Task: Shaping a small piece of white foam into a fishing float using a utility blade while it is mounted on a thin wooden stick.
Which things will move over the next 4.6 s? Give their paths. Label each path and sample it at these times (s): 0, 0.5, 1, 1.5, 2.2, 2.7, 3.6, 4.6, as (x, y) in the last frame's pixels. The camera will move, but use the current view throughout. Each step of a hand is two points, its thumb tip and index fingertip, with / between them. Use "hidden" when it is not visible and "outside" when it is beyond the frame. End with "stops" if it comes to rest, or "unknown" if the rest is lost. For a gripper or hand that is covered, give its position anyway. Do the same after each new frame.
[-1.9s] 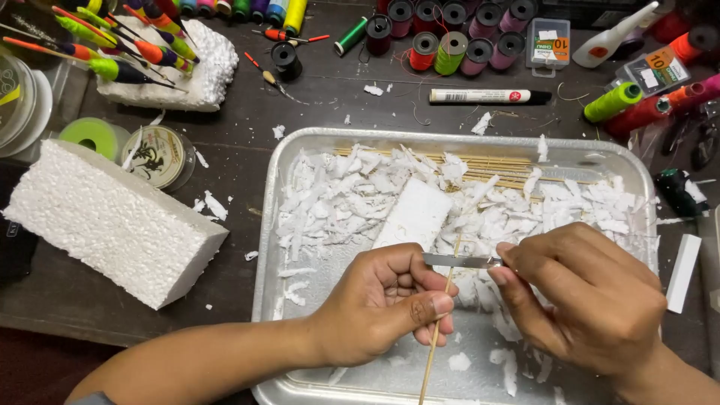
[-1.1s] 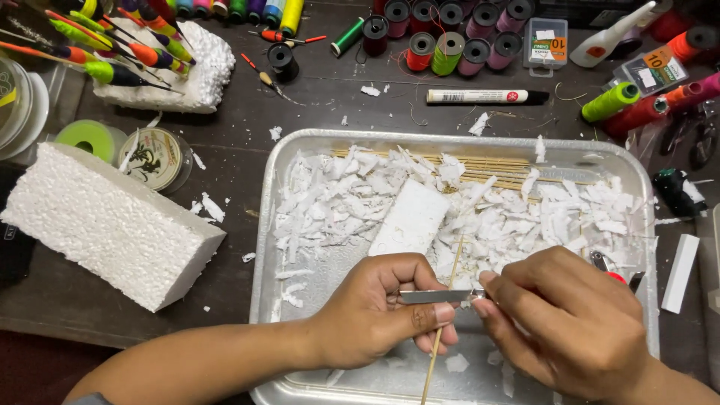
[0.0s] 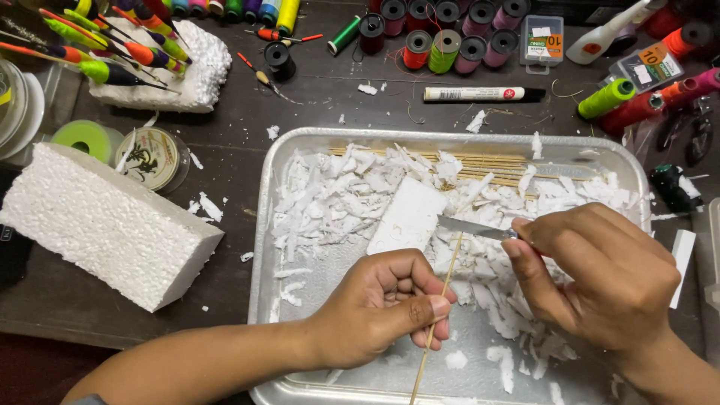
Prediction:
red-handled utility knife: (512, 235) (483, 265) (522, 228) (476, 278) (513, 237) (487, 268) (530, 236) (526, 228)
right hand: (510, 235)/(529, 248) (486, 266)/(505, 276) (522, 227)/(532, 233) (482, 280)/(500, 287) (515, 237)/(531, 247) (488, 267)/(511, 278) (536, 237)/(546, 245) (528, 225)/(538, 231)

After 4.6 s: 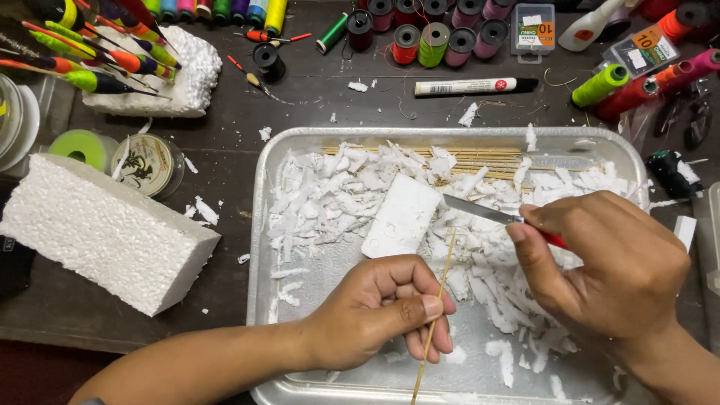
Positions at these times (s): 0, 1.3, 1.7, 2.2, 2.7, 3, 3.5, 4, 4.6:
red-handled utility knife: (516, 222) (495, 243) (514, 229) (478, 272) (508, 230) (494, 243) (481, 263) (485, 268) (523, 205)
left hand: (441, 305)/(439, 317) (441, 303)/(442, 331) (442, 302)/(446, 331) (440, 303)/(443, 336) (440, 304)/(441, 335) (441, 299)/(447, 328) (439, 302)/(439, 334) (442, 306)/(438, 341) (443, 307)/(444, 339)
right hand: (517, 219)/(529, 224) (495, 245)/(512, 252) (517, 229)/(529, 237) (478, 276)/(508, 286) (509, 232)/(523, 237) (493, 248)/(502, 244) (476, 270)/(506, 278) (484, 272)/(515, 283) (526, 209)/(533, 213)

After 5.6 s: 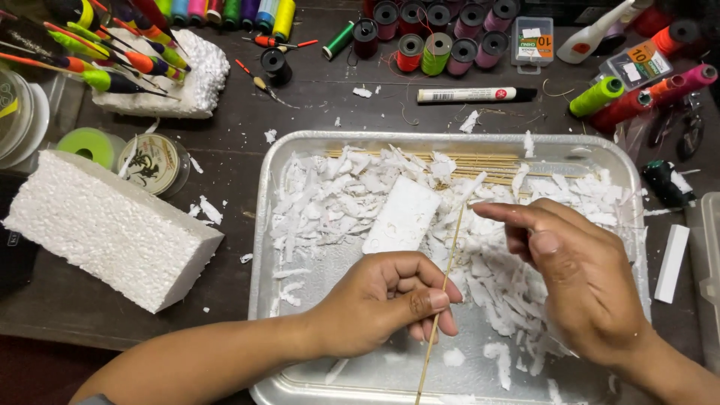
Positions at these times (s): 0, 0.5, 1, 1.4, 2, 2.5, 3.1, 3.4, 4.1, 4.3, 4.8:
red-handled utility knife: (494, 236) (480, 250) (505, 233) (501, 241) (511, 236) (487, 263) (493, 254) (496, 259) (533, 210) (496, 244) (475, 275)
left hand: (446, 294)/(454, 301) (440, 294)/(438, 303) (445, 312)/(445, 322) (447, 321)/(447, 327) (447, 327)/(434, 333) (444, 323)/(433, 326) (441, 321)/(431, 324) (443, 322)/(434, 328) (441, 309)/(439, 318) stops
right hand: (541, 229)/(482, 209) (480, 250)/(487, 248) (503, 234)/(509, 231) (503, 242)/(507, 239) (509, 238)/(518, 238) (489, 267)/(500, 265) (492, 255)/(506, 257) (498, 255)/(507, 254) (538, 212)/(540, 218) (496, 250)/(502, 244) (477, 280)/(488, 272)

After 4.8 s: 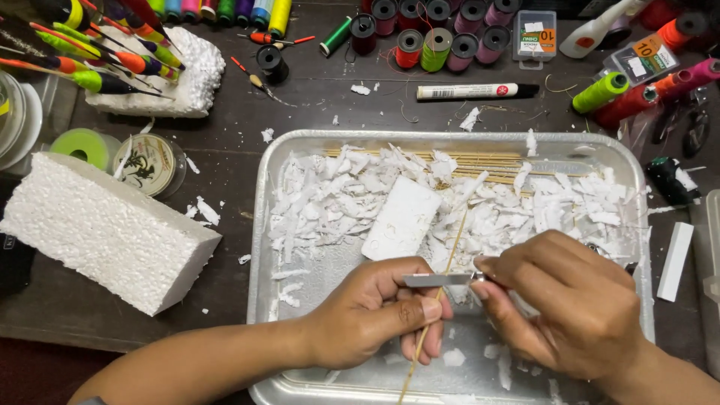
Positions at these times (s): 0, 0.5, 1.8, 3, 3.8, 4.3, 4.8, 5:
thin wooden stick: (434, 307) (437, 308) (444, 331) (449, 323) (433, 303) (431, 308) stops
red-handled utility knife: (477, 278) (486, 269) (527, 250) (547, 237) (491, 232) (483, 257) (471, 273) (473, 269)
left hand: (439, 308)/(443, 316) (443, 312)/(446, 322) (461, 331)/(453, 328) (455, 316)/(460, 319) (445, 298)/(442, 292) (446, 311)/(430, 306) stops
right hand: (479, 284)/(491, 275) (485, 272)/(500, 269) (478, 261)/(477, 265) (544, 237)/(496, 220) (498, 237)/(491, 248) (486, 259)/(485, 272) (476, 274)/(474, 291) (478, 269)/(479, 287)

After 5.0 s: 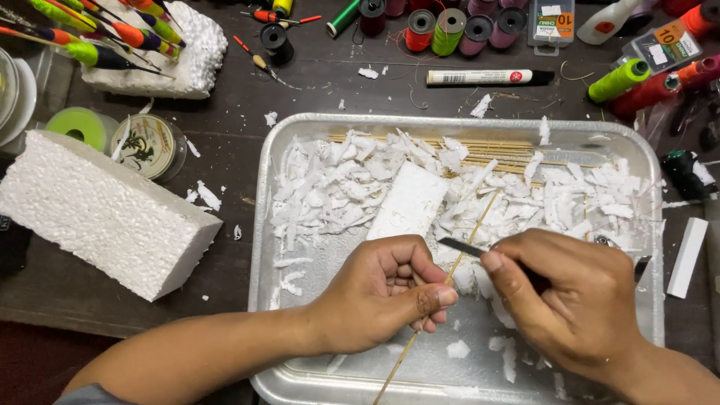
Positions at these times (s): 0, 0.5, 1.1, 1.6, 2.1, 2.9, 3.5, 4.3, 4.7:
red-handled utility knife: (485, 255) (481, 260) (486, 255) (484, 259) (472, 272) (477, 272) (488, 258) (494, 257) (485, 264)
left hand: (453, 298)/(438, 294) (455, 297)/(435, 294) (451, 292)/(433, 290) (452, 291)/(439, 290) (451, 286)/(437, 289) stops
right hand: (491, 256)/(490, 275) (487, 262)/(486, 278) (491, 254)/(490, 273) (489, 261)/(489, 277) (479, 276)/(477, 288) (485, 271)/(485, 290) (493, 260)/(489, 275) (501, 259)/(500, 280) (493, 266)/(494, 286)

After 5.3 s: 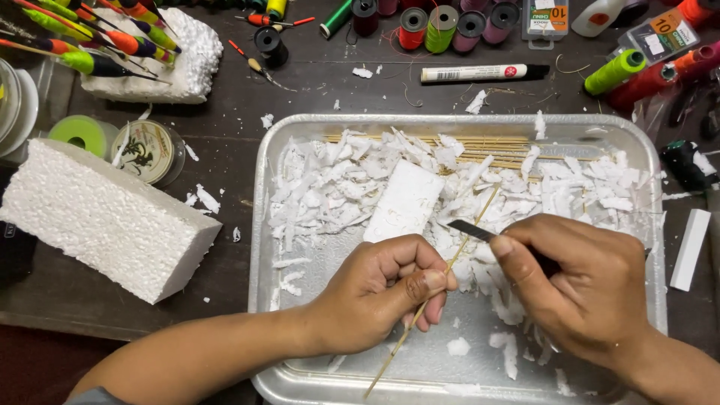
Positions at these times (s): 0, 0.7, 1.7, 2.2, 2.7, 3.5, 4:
red-handled utility knife: (495, 239) (486, 250) (490, 241) (484, 252) (476, 262) (480, 254) (474, 260)
right hand: (499, 239)/(498, 259) (493, 253)/(492, 270) (497, 242)/(499, 262) (490, 251)/(489, 273) (482, 266)/(481, 278) (484, 259)/(476, 271) (482, 262)/(478, 277)

